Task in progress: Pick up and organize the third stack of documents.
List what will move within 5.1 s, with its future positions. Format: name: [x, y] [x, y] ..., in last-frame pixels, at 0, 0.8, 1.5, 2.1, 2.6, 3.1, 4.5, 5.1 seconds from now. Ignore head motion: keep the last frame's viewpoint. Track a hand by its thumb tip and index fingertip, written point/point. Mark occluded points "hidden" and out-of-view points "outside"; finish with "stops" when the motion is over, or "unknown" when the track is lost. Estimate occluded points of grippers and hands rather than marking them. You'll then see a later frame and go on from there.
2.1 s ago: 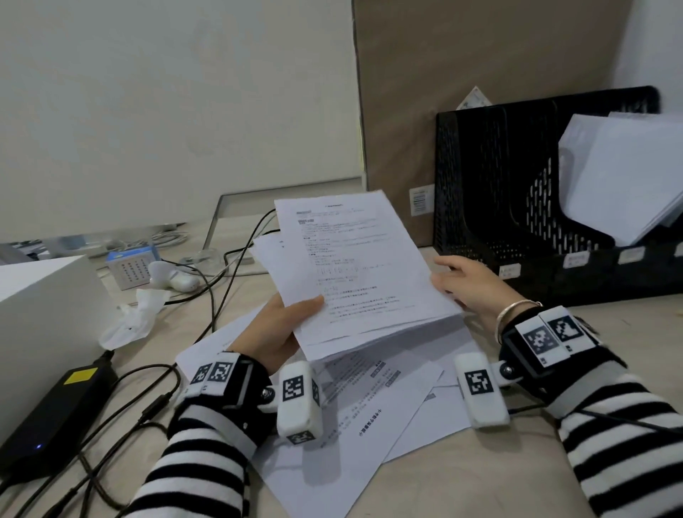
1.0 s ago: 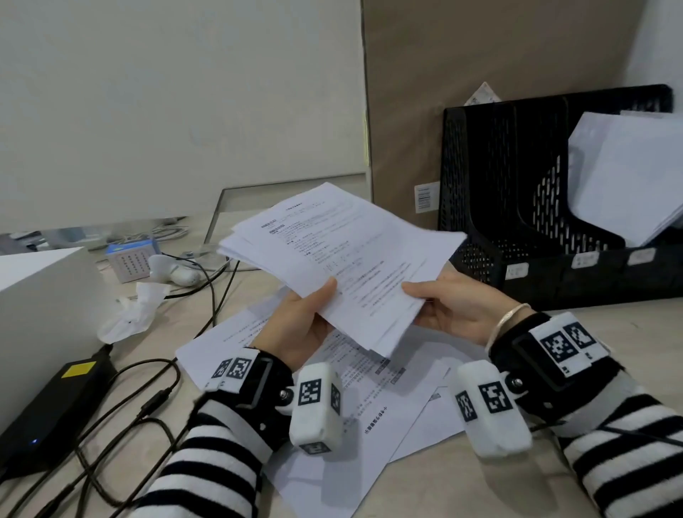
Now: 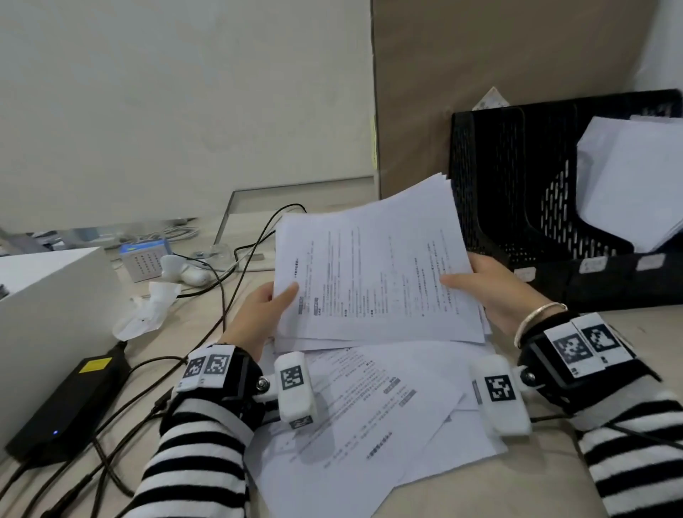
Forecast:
stack of printed worksheets: [374, 272] [371, 256] [363, 235] [346, 232] [179, 236] [169, 234] [265, 253] [237, 250]
printed worksheet page: [352, 417] [352, 417] [352, 417] [352, 417] [352, 417] [300, 327] [364, 224] hidden
left hand: [297, 285]/[303, 284] [307, 295]/[304, 293] [352, 271]/[368, 270] [351, 283]/[356, 269] [225, 284]/[223, 281] [222, 283]/[217, 271] [288, 276]/[301, 273] [250, 301]/[241, 283]
right hand: [439, 278]/[429, 260] [436, 281]/[433, 267] [403, 284]/[393, 269] [403, 275]/[392, 273] [307, 288]/[302, 280] [331, 247]/[334, 247] [398, 279]/[388, 282] [390, 283]/[391, 283]

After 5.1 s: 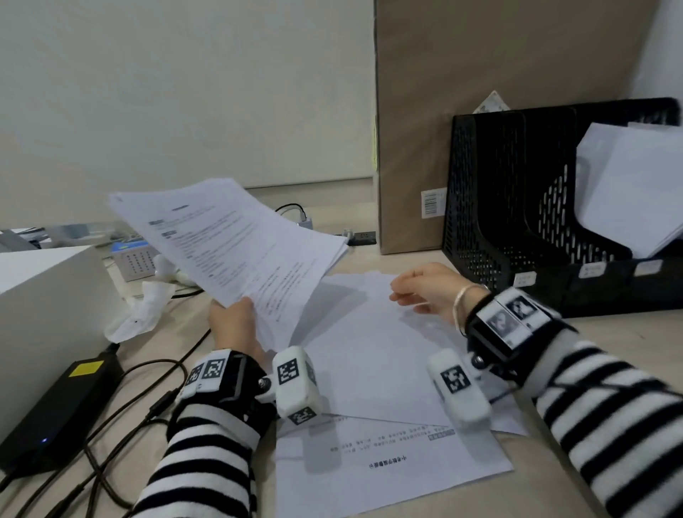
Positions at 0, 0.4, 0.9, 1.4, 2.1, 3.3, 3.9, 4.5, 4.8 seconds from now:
stack of printed worksheets: [235, 251] [230, 257] [230, 260] [237, 262] [237, 264] [249, 236] [273, 253] [361, 254] [357, 270]
printed worksheet page: [379, 352] [379, 352] [370, 306] [368, 322] [361, 270] [358, 248] [405, 218] hidden hidden
left hand: [248, 303]/[239, 284] [244, 307]/[231, 287] [247, 307]/[235, 291] [251, 307]/[240, 290] [250, 310]/[239, 294] [280, 285]/[278, 270] [282, 278]/[296, 270] [319, 306]/[328, 289] [326, 309]/[335, 292]
right hand: [391, 287]/[392, 286] [367, 314]/[377, 291] [393, 249]/[401, 256] [378, 305]/[404, 284] [407, 248]/[411, 252] [438, 247]/[444, 228] [437, 268]/[427, 268] [433, 274]/[427, 266] [426, 289]/[411, 268]

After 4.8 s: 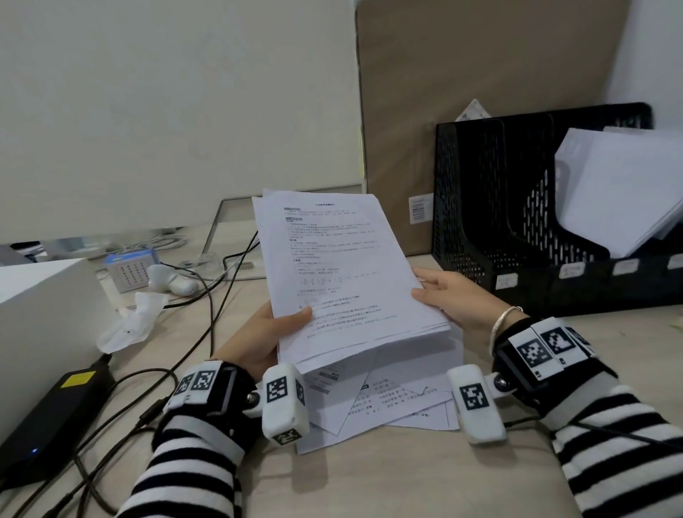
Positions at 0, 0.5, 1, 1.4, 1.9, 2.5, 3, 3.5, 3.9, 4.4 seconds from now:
stack of printed worksheets: [344, 276] [231, 268] [232, 271] [197, 262] [254, 263] [292, 268] [257, 268] [239, 275] [239, 272] [234, 274]
printed worksheet page: [336, 390] [336, 390] [313, 347] [320, 209] [338, 252] hidden hidden hidden hidden hidden
two-column printed papers: hidden hidden hidden [355, 329] [355, 329] [355, 329] [355, 329] [355, 329] [353, 323] [364, 203]
left hand: [313, 314]/[322, 298] [240, 314]/[228, 300] [240, 316]/[225, 296] [225, 308]/[209, 293] [278, 290]/[283, 278] [282, 301]/[281, 286] [261, 290]/[257, 285] [247, 308]/[245, 293] [247, 307]/[244, 292] [241, 309]/[242, 301]
right hand: [411, 293]/[396, 272] [377, 276]/[371, 274] [355, 293]/[372, 279] [413, 236]/[413, 236] [388, 283]/[379, 278] [389, 286]/[383, 295] [394, 289]/[387, 292] [369, 293]/[384, 278] [375, 289]/[394, 278] [419, 193]/[418, 192]

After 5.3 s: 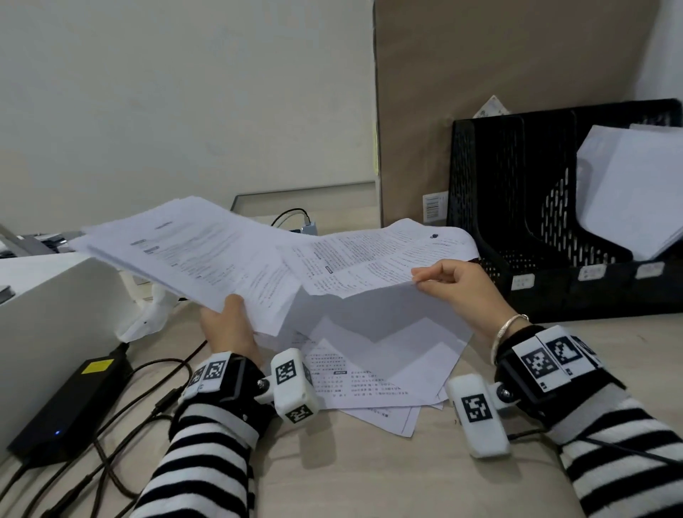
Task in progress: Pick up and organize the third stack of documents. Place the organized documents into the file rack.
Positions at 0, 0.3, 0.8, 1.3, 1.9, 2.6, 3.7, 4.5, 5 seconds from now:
stack of printed worksheets: [197, 258] [170, 264] [312, 254] [370, 235] [364, 286] [360, 269] [368, 264] [544, 136] [572, 87]
two-column printed papers: [374, 260] [365, 293] [349, 351] stops
left hand: [239, 299]/[228, 287] [219, 296]/[201, 283] [307, 292]/[307, 270] [295, 285]/[269, 280] [280, 278]/[255, 270] [299, 300]/[294, 295] [303, 296]/[296, 294] [521, 136]/[545, 128] [561, 88]/[552, 107]
right hand: [419, 284]/[416, 283] [397, 303]/[390, 294] [387, 279]/[375, 292] [430, 259]/[423, 260] [428, 271]/[419, 266] [423, 299]/[418, 285] [432, 286]/[427, 289] [625, 216]/[636, 218] [599, 180]/[573, 178]

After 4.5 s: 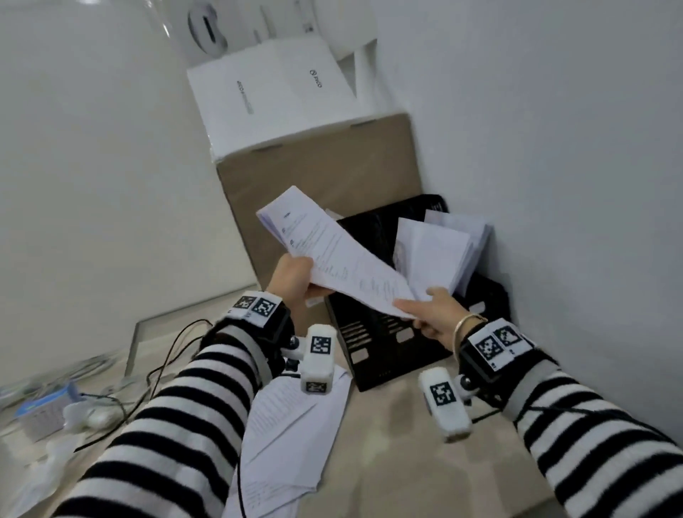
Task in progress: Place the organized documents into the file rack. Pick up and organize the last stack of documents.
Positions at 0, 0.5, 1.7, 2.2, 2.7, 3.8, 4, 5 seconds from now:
stack of printed worksheets: [333, 256] [343, 221] [393, 268] stops
two-column printed papers: [283, 411] [283, 411] [283, 411] [283, 411] [279, 388] [184, 386] [178, 392] [221, 384]
two-column printed page: [315, 445] [315, 445] [315, 445] [315, 445] [315, 445] [315, 445] [315, 445] [248, 291]
left hand: [311, 264]/[325, 256] [334, 225]/[337, 233] [225, 362]/[229, 365] [200, 435]/[196, 441] [200, 414]/[202, 413] [176, 440]/[174, 416] [166, 443]/[165, 423] [182, 432]/[190, 419]
right hand: [391, 301]/[410, 294] [370, 281]/[363, 277] [326, 330]/[334, 346] [311, 372]/[331, 357] [317, 359]/[322, 361] [276, 387]/[269, 390] [271, 381]/[269, 380] [285, 290]/[274, 286]

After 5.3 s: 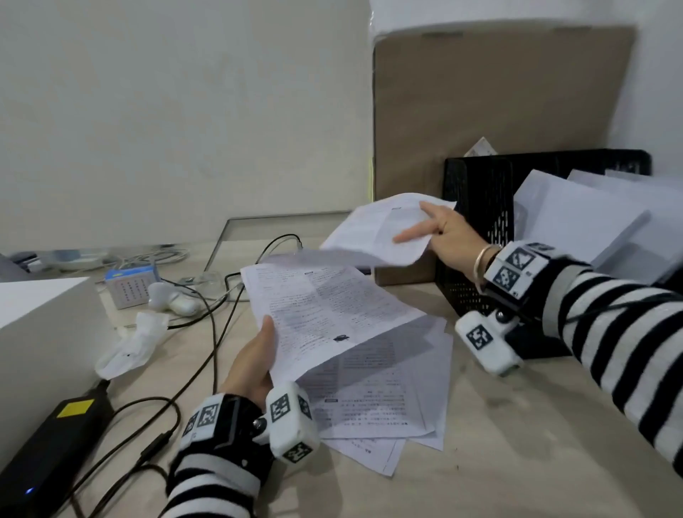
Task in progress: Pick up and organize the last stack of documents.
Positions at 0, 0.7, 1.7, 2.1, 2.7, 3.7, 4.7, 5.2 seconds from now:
two-column printed papers: [326, 310] [249, 272] [309, 276] [240, 292] [245, 290] [289, 299] [241, 283] [220, 284]
two-column printed page: [374, 233] [347, 279] hidden hidden hidden hidden hidden hidden
printed page with dark illustration: [368, 390] [368, 390] [368, 390] [368, 390] [354, 360] [404, 334] hidden hidden
left hand: [274, 316]/[299, 325] [283, 331]/[280, 314] [289, 315]/[297, 304] [255, 329]/[251, 326] [253, 333]/[248, 327] [319, 315]/[327, 311] [256, 347]/[250, 341] [240, 354]/[230, 338]
right hand: [430, 240]/[401, 227] [373, 291]/[380, 299] [375, 286]/[375, 293] [362, 315]/[381, 298] [369, 299]/[377, 292] [387, 330]/[388, 332] [394, 317]/[393, 315] [378, 332]/[390, 321]

